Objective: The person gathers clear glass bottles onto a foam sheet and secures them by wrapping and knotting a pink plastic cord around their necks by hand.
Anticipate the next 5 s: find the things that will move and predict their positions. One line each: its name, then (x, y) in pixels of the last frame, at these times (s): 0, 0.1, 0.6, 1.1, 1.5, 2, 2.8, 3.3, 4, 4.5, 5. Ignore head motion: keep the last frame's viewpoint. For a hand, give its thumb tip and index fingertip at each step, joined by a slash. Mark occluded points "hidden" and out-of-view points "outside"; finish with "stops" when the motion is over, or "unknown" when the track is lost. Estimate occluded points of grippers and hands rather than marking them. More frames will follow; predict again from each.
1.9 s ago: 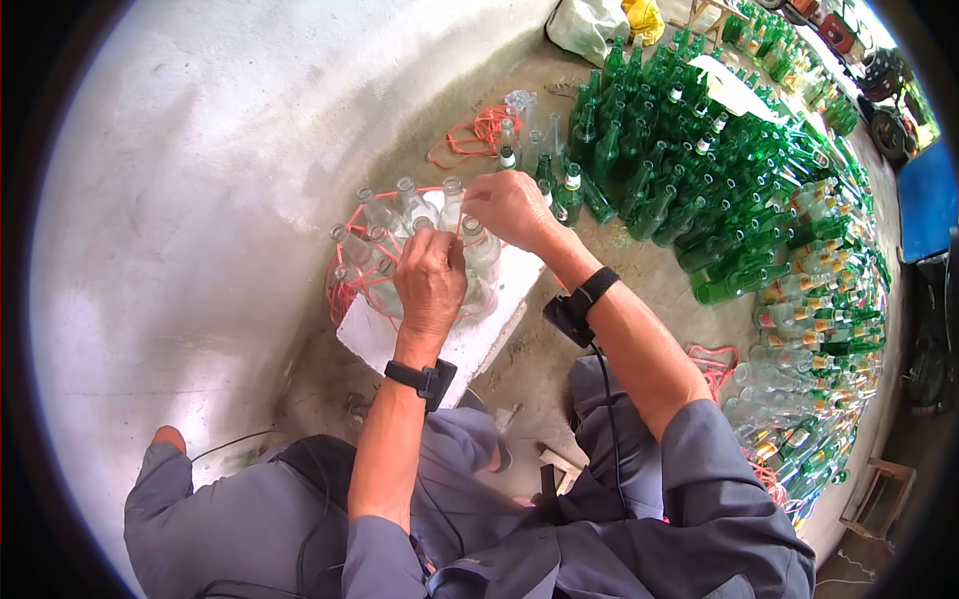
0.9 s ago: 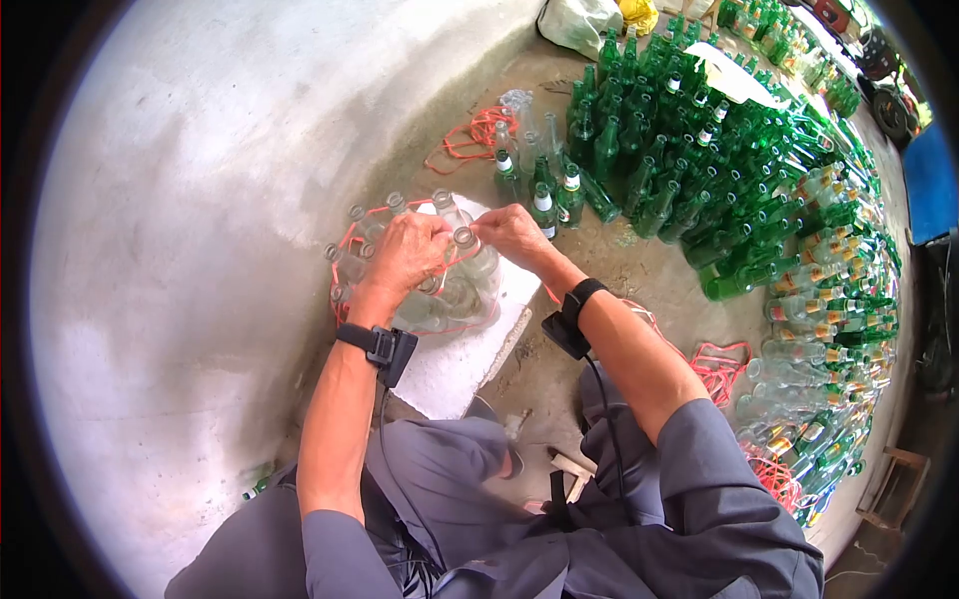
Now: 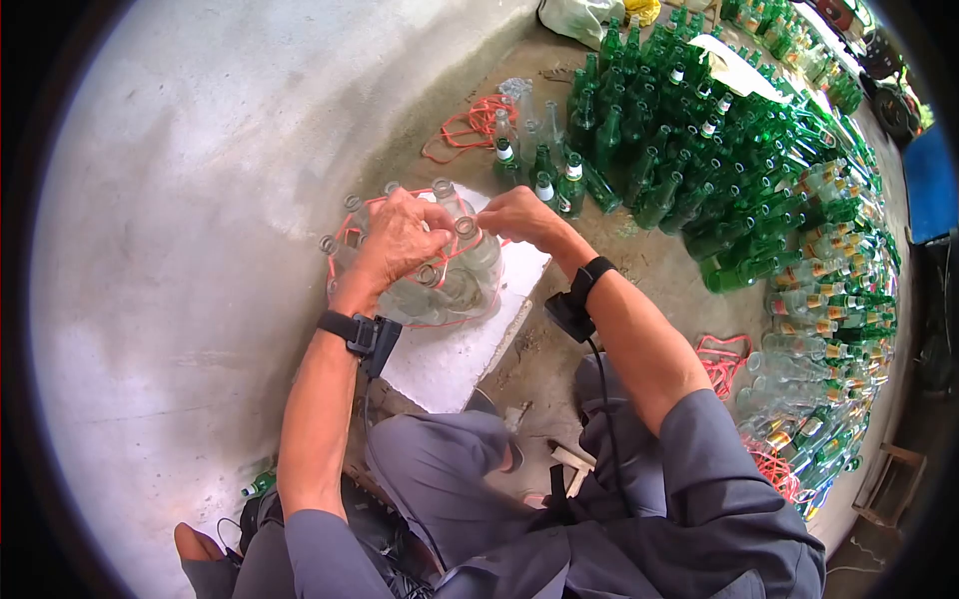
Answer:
pink plastic cord: (465, 225) (463, 224) (443, 232) (442, 224) (462, 222) (486, 205) (500, 214) (524, 242) (498, 263) (471, 229) (473, 237)
left hand: (440, 235)/(444, 230) (433, 231)/(437, 224) (408, 242)/(407, 237) (391, 226)/(399, 224) (416, 227)/(414, 219) (440, 259)/(445, 217) (456, 281)/(452, 239) (527, 251)/(527, 227) (512, 282)/(512, 265) (369, 314)/(337, 288) (334, 272)/(333, 265)
right hand: (474, 223)/(487, 230) (472, 221)/(486, 229) (476, 211)/(484, 215) (478, 219)/(485, 219) (514, 201)/(525, 199) (519, 182)/(530, 177) (538, 207)/(554, 212) (525, 238)/(534, 243) (482, 242)/(483, 254) (487, 235)/(495, 238) (489, 240)/(493, 249)

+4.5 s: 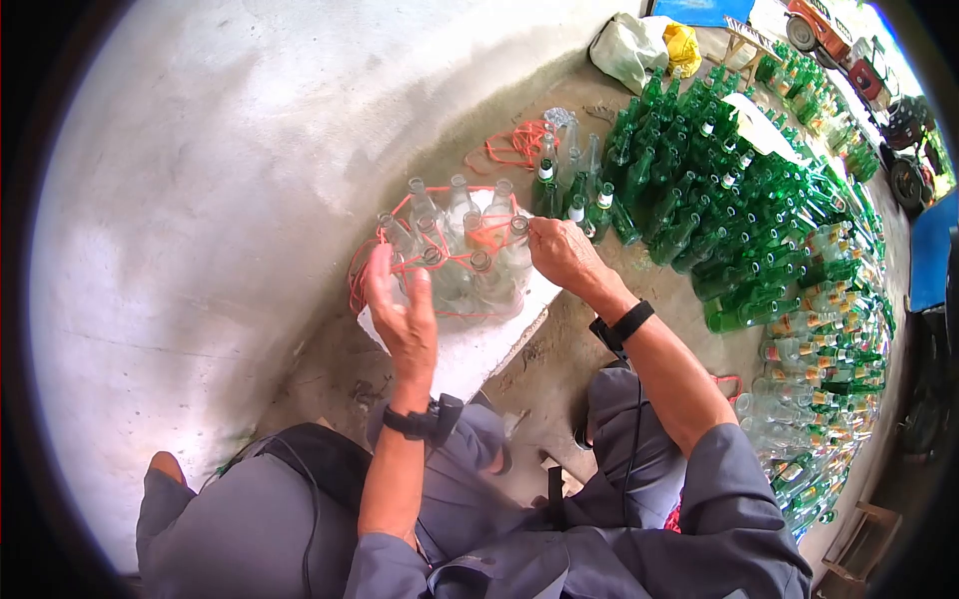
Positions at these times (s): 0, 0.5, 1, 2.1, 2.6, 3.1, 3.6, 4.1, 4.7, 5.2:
pink plastic cord: (521, 226) (524, 233) (519, 250) (484, 290) (510, 270) (496, 253) (508, 237) (501, 261) (494, 274) (499, 270)
left hand: (426, 277)/(400, 248) (389, 239)/(383, 236) (383, 217)/(392, 206) (470, 281)/(456, 248) (477, 285)/(480, 267) (478, 283)/(482, 263) (484, 285)/(481, 265) (457, 303)/(461, 281) (483, 281)/(480, 272) (493, 275)/(487, 275)
right hand: (535, 233)/(540, 238) (537, 237)/(539, 246) (531, 259)/(534, 269) (495, 304)/(490, 306) (527, 276)/(520, 283) (511, 227)/(516, 229) (512, 236)/(507, 243) (503, 257)/(501, 270) (493, 274)/(494, 288) (485, 273)/(510, 289)

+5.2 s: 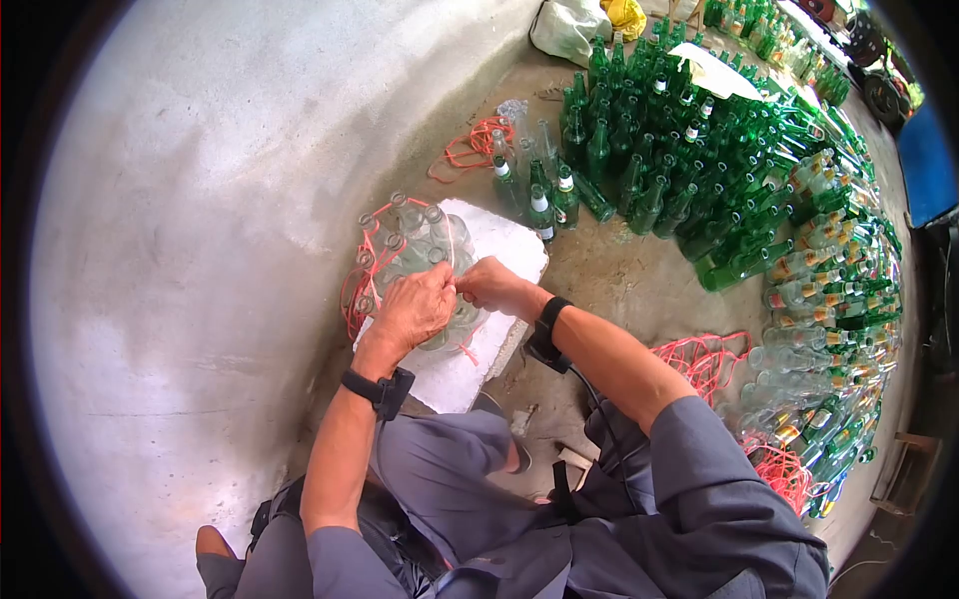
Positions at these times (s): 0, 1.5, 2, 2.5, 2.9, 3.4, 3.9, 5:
pink plastic cord: (454, 280) (422, 284) (421, 283) (424, 282) (427, 284) (451, 284) (459, 268) (442, 239)
left hand: (446, 287)/(443, 288) (383, 284)/(379, 276) (389, 275)/(388, 271) (387, 276)/(404, 271) (391, 284)/(399, 277) (438, 295)/(426, 255) (454, 294)/(427, 252) (448, 290)/(420, 249)
right hand: (444, 286)/(471, 296) (452, 283)/(459, 289) (449, 284)/(458, 290) (455, 281)/(465, 285) (459, 286)/(468, 290) (469, 281)/(481, 284) (479, 260)/(492, 260) (448, 237)/(459, 233)

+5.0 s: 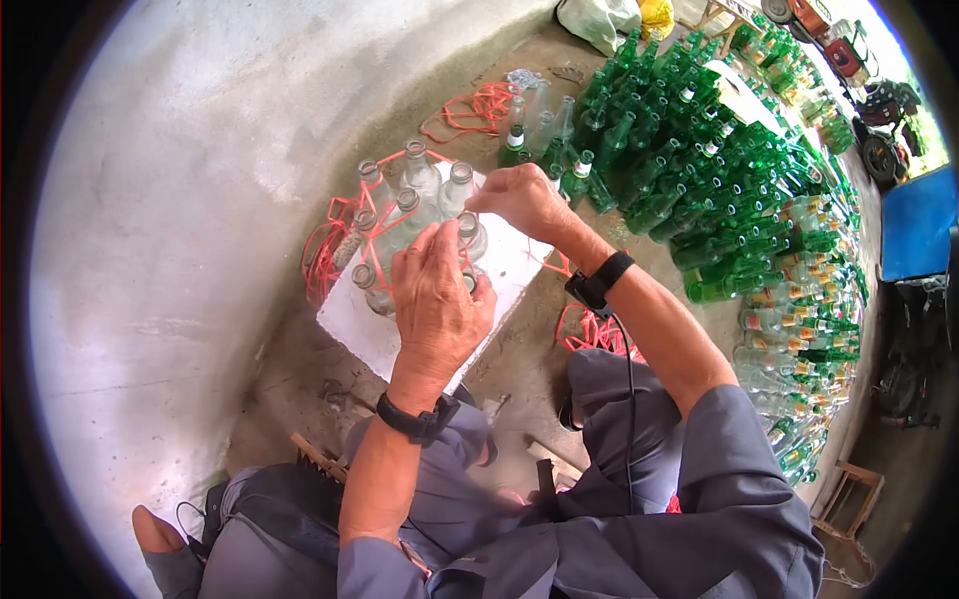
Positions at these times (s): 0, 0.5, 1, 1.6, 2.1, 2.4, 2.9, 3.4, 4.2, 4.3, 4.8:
bundle of clear glass bottles: (421, 234) (421, 235) (410, 238) (410, 251) (413, 251) stops
pink plastic cord: (466, 210) (474, 219) (468, 241) (465, 249) (459, 242) (460, 242) (452, 243) stops
left hand: (477, 277)/(454, 220) (471, 287)/(456, 224) (438, 305)/(442, 240) (429, 308)/(433, 255) (428, 256)/(441, 222) (442, 249)/(443, 214) (434, 236)/(440, 222) (389, 229)/(391, 219) (394, 191)/(398, 196) (391, 192)/(398, 194) (417, 210)/(410, 204)
right hand: (475, 208)/(485, 206) (479, 209)/(480, 222) (473, 235)/(476, 245) (468, 243)/(472, 256) (443, 241)/(474, 251) (439, 244)/(480, 247) (460, 244)/(484, 258) (481, 257)/(488, 271) (480, 248)/(489, 258) stops

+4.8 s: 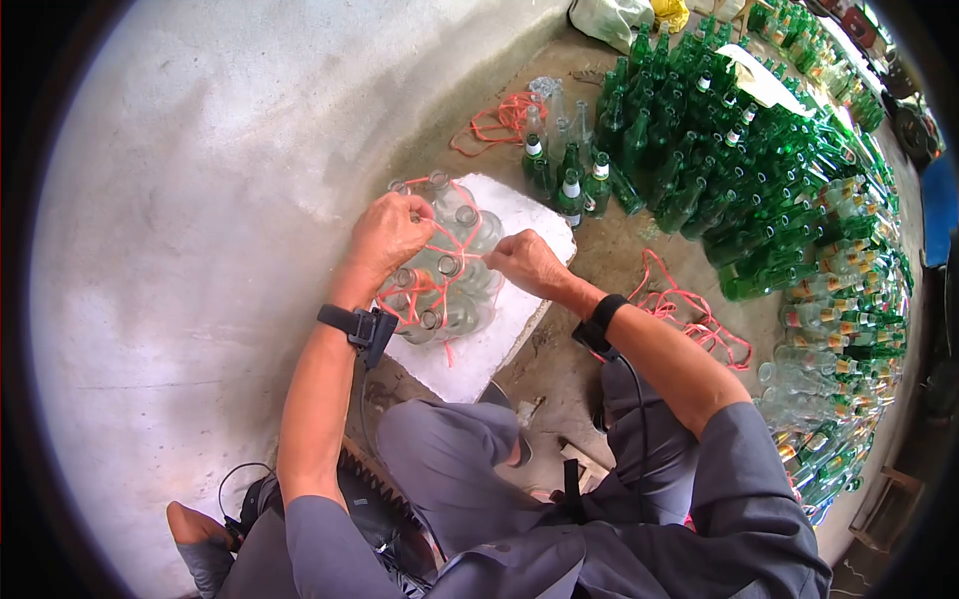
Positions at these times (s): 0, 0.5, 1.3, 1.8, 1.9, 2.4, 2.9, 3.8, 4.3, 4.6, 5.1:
pink plastic cord: (458, 253) (460, 249) (467, 252) (488, 255) (488, 255) (496, 262) (504, 265) (536, 282) (542, 294) (542, 292) (569, 263)
left hand: (426, 224)/(422, 219) (430, 212)/(429, 208) (407, 219)/(421, 205) (469, 272)/(458, 236) (468, 273)/(461, 238) (465, 273)/(458, 244) (483, 273)/(484, 259) (481, 267)/(480, 262) (482, 262)/(480, 256) stops
right hand: (488, 257)/(499, 266) (483, 251)/(495, 263) (497, 258)/(505, 267) (507, 258)/(518, 272) (509, 258)/(520, 273) (521, 272)/(530, 286) (517, 263)/(522, 281) (579, 284)/(568, 282) (578, 318)/(574, 304) (569, 312)/(584, 311) (601, 302)/(610, 307)

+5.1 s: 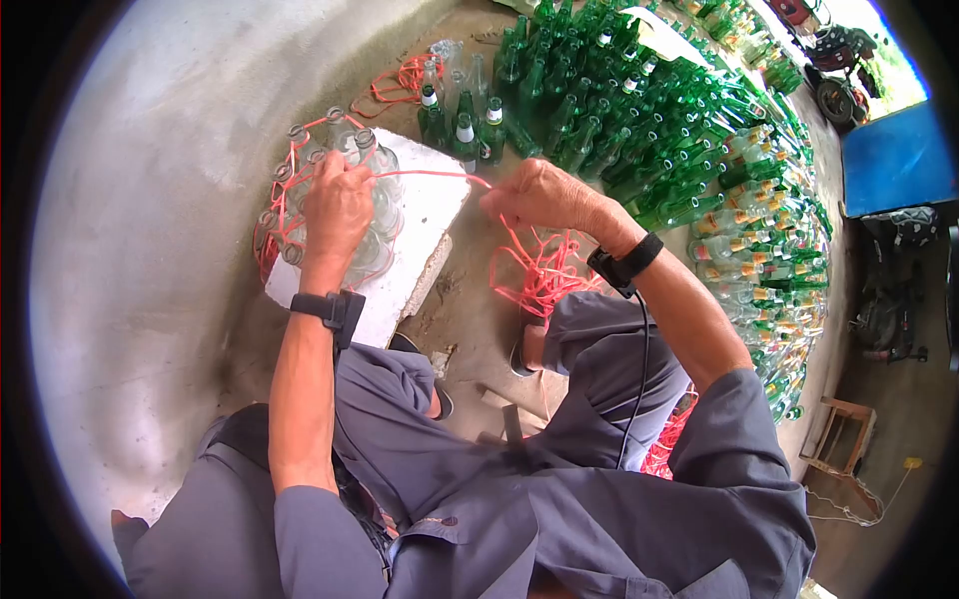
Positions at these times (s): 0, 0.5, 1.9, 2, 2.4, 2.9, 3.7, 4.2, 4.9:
pink plastic cord: (457, 177) (438, 150) (463, 187) (476, 164) (488, 205) (488, 167) (515, 191) (568, 187) (605, 194)
right hand: (489, 206)/(500, 215) (456, 128)/(459, 160) (519, 196)/(519, 216) (530, 163)/(516, 192) (575, 184)/(530, 202) (604, 197)/(570, 210) (611, 236)/(591, 235) (808, 198)/(746, 145) (847, 235)/(834, 233)

